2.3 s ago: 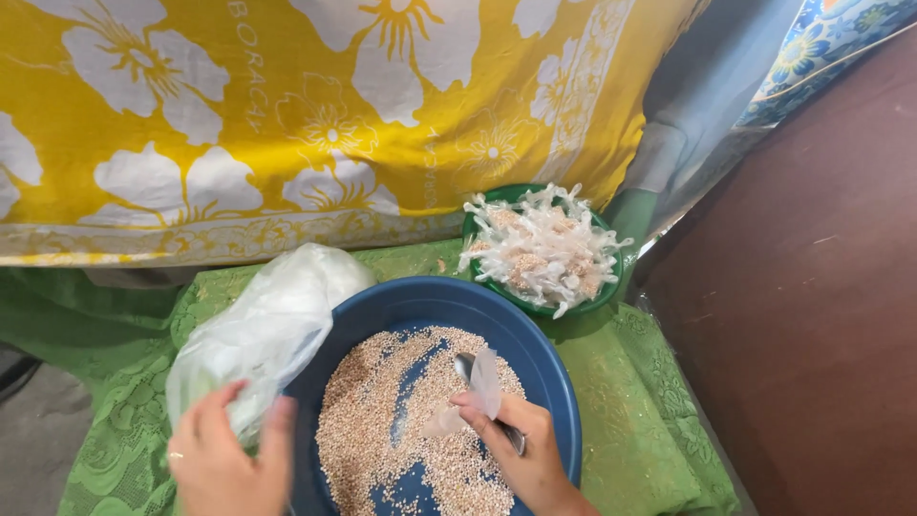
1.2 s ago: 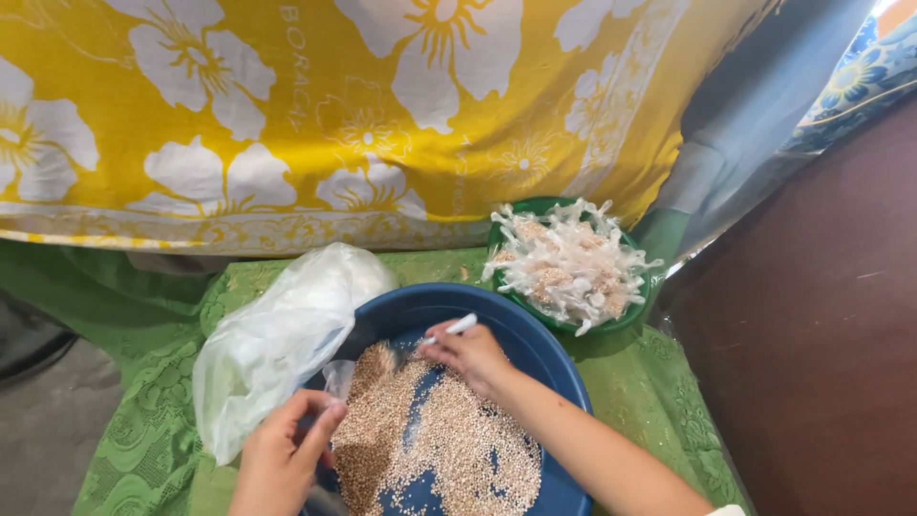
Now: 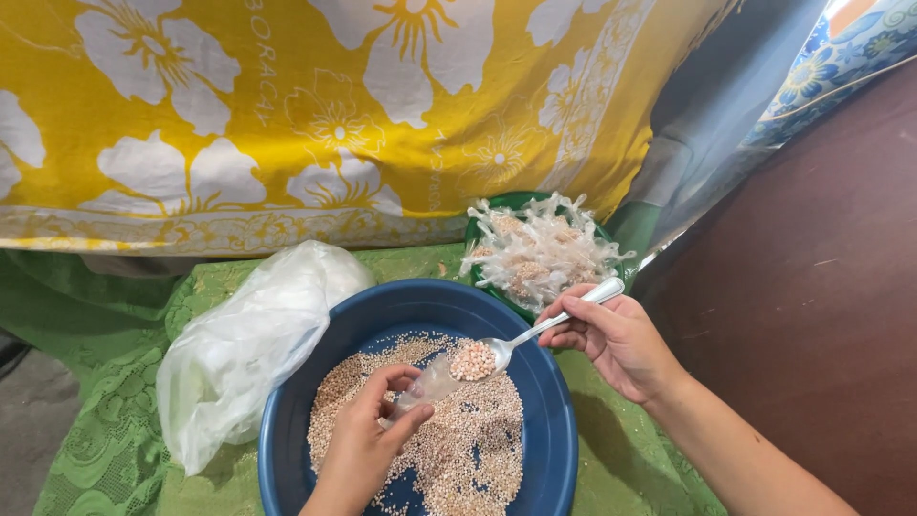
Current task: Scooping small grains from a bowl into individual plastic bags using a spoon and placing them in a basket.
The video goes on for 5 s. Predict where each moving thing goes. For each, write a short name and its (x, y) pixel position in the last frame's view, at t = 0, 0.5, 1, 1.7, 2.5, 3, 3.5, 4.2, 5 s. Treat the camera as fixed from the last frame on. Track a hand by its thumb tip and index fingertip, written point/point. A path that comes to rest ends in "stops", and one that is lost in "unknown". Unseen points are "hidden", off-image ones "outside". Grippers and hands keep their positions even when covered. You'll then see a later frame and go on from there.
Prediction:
metal spoon: (530, 334) (522, 333) (501, 352) (506, 325) (513, 361) (465, 450) stops
small clear plastic bag: (420, 393) (432, 388) (414, 405) (406, 407) (417, 411) (420, 381) (465, 345) (475, 394) (443, 388)
left hand: (431, 413)/(422, 381) (441, 422)/(433, 367) (433, 410)/(425, 366) (431, 413)/(415, 371) (438, 416)/(430, 374) (439, 410)/(430, 359) (460, 392)/(427, 307) (451, 411)/(425, 444) (449, 373)/(456, 370)
right hand: (564, 300)/(549, 313) (530, 312)/(513, 328) (516, 333)/(510, 339) (548, 298)/(533, 305) (535, 342)/(518, 347) (438, 374)/(440, 374) (497, 324)/(492, 316) (493, 384)/(500, 391) (434, 461)/(425, 482)

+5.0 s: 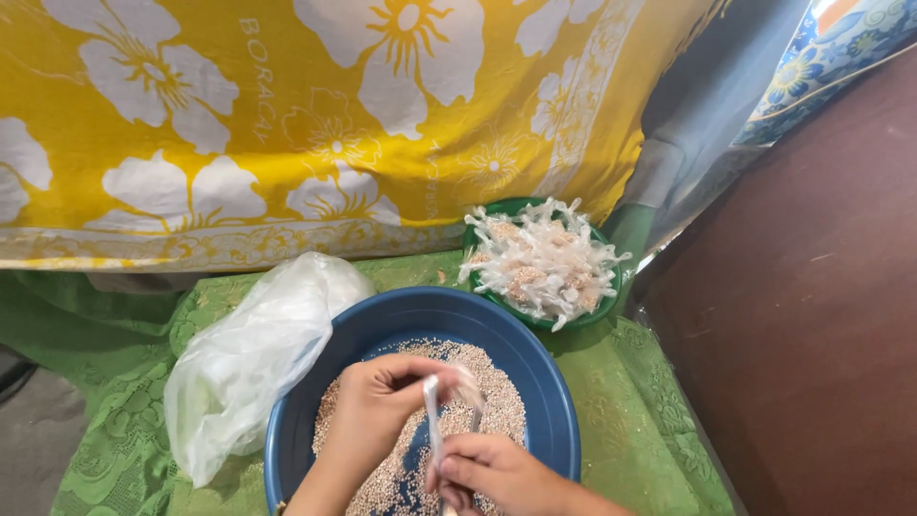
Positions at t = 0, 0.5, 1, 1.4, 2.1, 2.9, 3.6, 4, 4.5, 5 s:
metal spoon: (471, 434) (471, 434) (471, 434) (471, 434) (471, 434) (471, 434) (464, 466) (494, 432) (479, 401) (493, 393)
large translucent plastic bag: (261, 358) (261, 358) (261, 358) (261, 358) (261, 358) (261, 358) (260, 355) (264, 349) (255, 391) (227, 358)
small clear plastic bag: (444, 394) (447, 366) (451, 366) (412, 364) (414, 366) (545, 249) hidden hidden hidden hidden
left hand: (450, 379)/(457, 377) (419, 374)/(424, 363) (429, 381)/(427, 377) (429, 386)/(435, 374) (426, 385)/(433, 385) (386, 384)/(383, 364) (278, 371)/(257, 369) (256, 360)/(252, 367) (243, 363)/(265, 361) (263, 356)/(249, 327)
right hand: (438, 467)/(430, 489) (416, 400)/(416, 381) (432, 383)/(436, 382) (443, 383)/(439, 381) (433, 380)/(432, 383) (576, 262)/(579, 254) (482, 427)/(479, 428) (514, 417)/(518, 412) (499, 375)/(495, 374) (517, 371)/(510, 372)

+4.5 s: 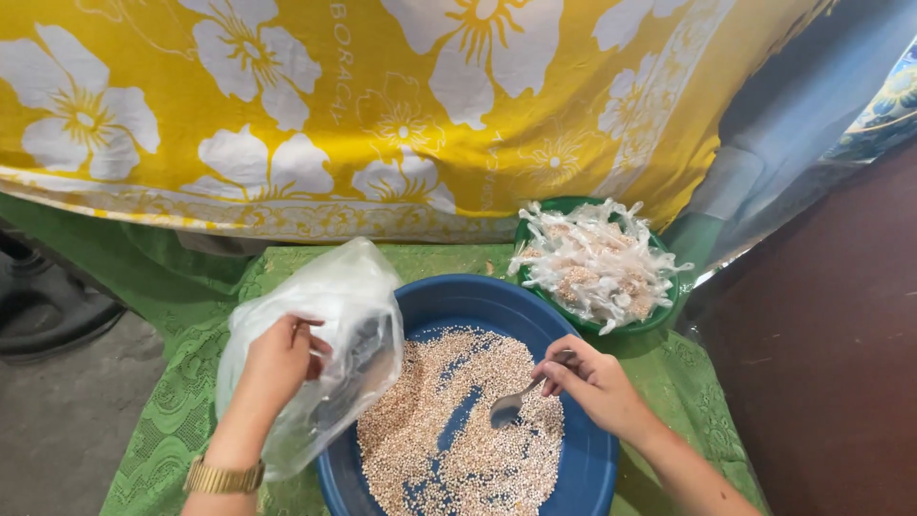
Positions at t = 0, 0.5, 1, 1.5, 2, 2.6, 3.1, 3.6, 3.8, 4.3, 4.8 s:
metal spoon: (530, 388) (545, 384) (555, 388) (552, 392) (550, 380) (517, 377) (499, 363) (521, 325) (487, 329) (469, 370) (554, 323)
large translucent plastic bag: (312, 353) (287, 320) (289, 338) stops
small clear plastic bag: hidden hidden hidden hidden (293, 324) (374, 358) (435, 340) (355, 403) (359, 402) (384, 416) (425, 415)
left hand: (303, 326)/(322, 327) (318, 324)/(307, 295) (304, 310)/(302, 302) (294, 314)/(281, 333) (283, 311)/(282, 317) (506, 383)/(496, 327) (433, 345)/(446, 350) (342, 354)/(358, 355) (362, 365)/(361, 358) (406, 380)/(408, 378) (458, 382)/(454, 401)
right hand: (546, 368)/(542, 367) (566, 367)/(558, 367) (572, 372)/(563, 369) (570, 371)/(563, 372) (580, 359)/(568, 358) (494, 408)/(495, 376) (509, 366)/(512, 348) (558, 311)/(541, 307) (517, 313)/(507, 318) (516, 339)/(505, 346) (618, 286)/(601, 294)

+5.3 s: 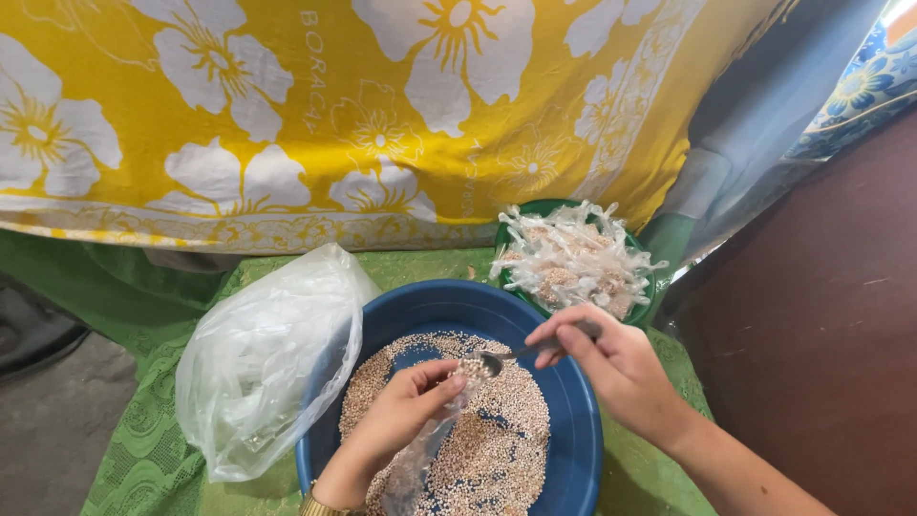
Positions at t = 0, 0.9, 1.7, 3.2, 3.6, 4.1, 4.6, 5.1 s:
metal spoon: (532, 347) (492, 369) (544, 322) (500, 470) stops
small clear plastic bag: (428, 434) (424, 410) (434, 408) (455, 383) (497, 371) (483, 374) (486, 396) (512, 351)
left hand: (463, 383)/(472, 367) (432, 376)/(424, 324) (449, 394)/(446, 338) (473, 398)/(454, 326) (476, 414)/(469, 437) (445, 408)/(424, 436) (476, 433)/(483, 462) (457, 420)/(463, 383)
right hand: (562, 331)/(537, 336) (532, 335)/(519, 343) (592, 305)/(561, 311) (484, 357)/(480, 356) (481, 390)/(444, 377) (566, 311)/(550, 296) (517, 341)/(501, 347) (510, 343)/(506, 346)

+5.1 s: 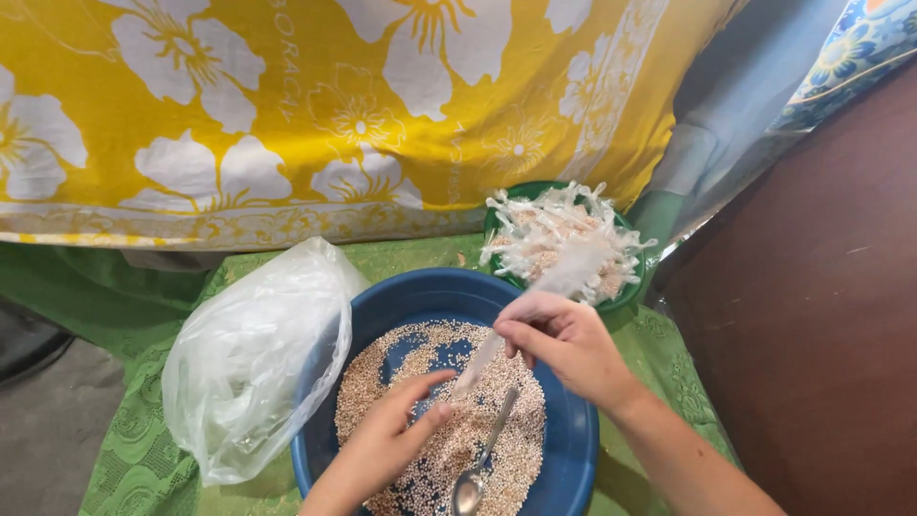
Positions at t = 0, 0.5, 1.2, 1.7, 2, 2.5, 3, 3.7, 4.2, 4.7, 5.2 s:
metal spoon: (487, 451) (487, 451) (487, 451) (487, 451) (487, 451) (487, 451) (487, 451) (487, 451) (487, 451) (502, 438) (505, 441)
large translucent plastic bag: (258, 358) (258, 358) (258, 358) (258, 358) (258, 358) (258, 358) (258, 358) (258, 358) (258, 358) (259, 332) (267, 346)
small clear plastic bag: (502, 337) (481, 349) (512, 371) (493, 384) (463, 344) (484, 348) (467, 355) (455, 370) (537, 292) hidden hidden
left hand: (450, 408)/(455, 371) (431, 399)/(424, 342) (477, 401)/(467, 410) (493, 399)/(484, 401) (459, 369)/(455, 347) (467, 365)/(471, 353) (472, 380)/(472, 376) (472, 395)/(470, 362) (385, 368)/(385, 358) (268, 344)/(264, 320) (281, 343)/(273, 346)
right hand: (500, 329)/(496, 332) (483, 350)/(471, 354) (555, 352)/(545, 368) (525, 347)/(521, 381) (494, 385)/(486, 381) (469, 377)/(467, 378) (485, 361)/(481, 359) (463, 379)/(459, 382) (572, 273)/(563, 275) (489, 404)/(484, 399) (519, 411)/(511, 409)

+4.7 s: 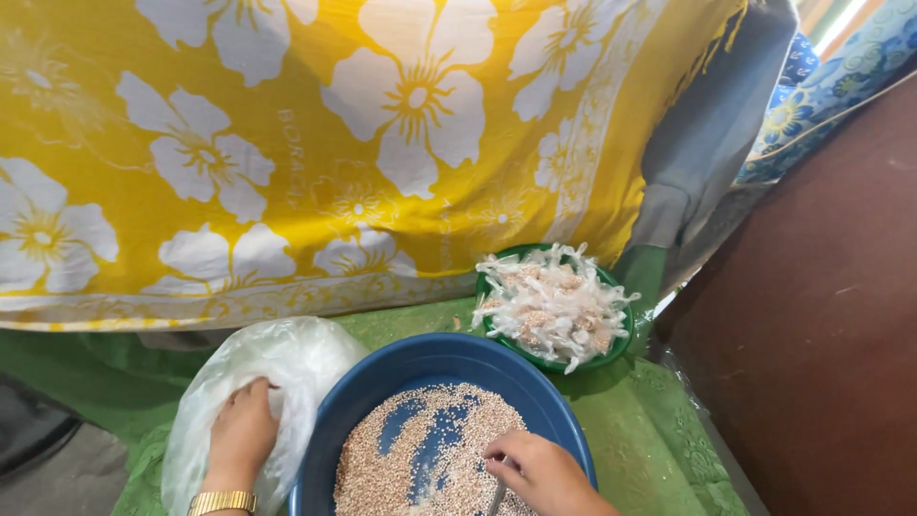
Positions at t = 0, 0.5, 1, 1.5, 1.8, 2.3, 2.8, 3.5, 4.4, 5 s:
metal spoon: (497, 497) (505, 503) (496, 495) (482, 459) (476, 450) (466, 433) (523, 405) (462, 479) (502, 373) (486, 387)
large translucent plastic bag: (262, 401) (269, 413) (248, 425) stops
small clear plastic bag: hidden hidden (276, 368) (382, 384) (431, 436) (469, 442) (387, 454) (366, 459) (423, 467) (434, 463)
left hand: (271, 413)/(268, 389) (283, 411)/(275, 415) (286, 352)/(282, 355) (370, 349)/(381, 338) outside (449, 448)/(434, 397) (384, 431)/(381, 432) (358, 431)/(379, 433) (425, 449)/(438, 449) (443, 441)/(452, 450)
right hand: (489, 465)/(484, 461) (523, 473)/(515, 471) (519, 462)/(519, 456) (496, 406)/(483, 412) outside/(451, 459) (457, 443)/(448, 436) (546, 396)/(529, 382) (484, 431)/(475, 450) (574, 316)/(560, 332) (569, 376)/(538, 389)

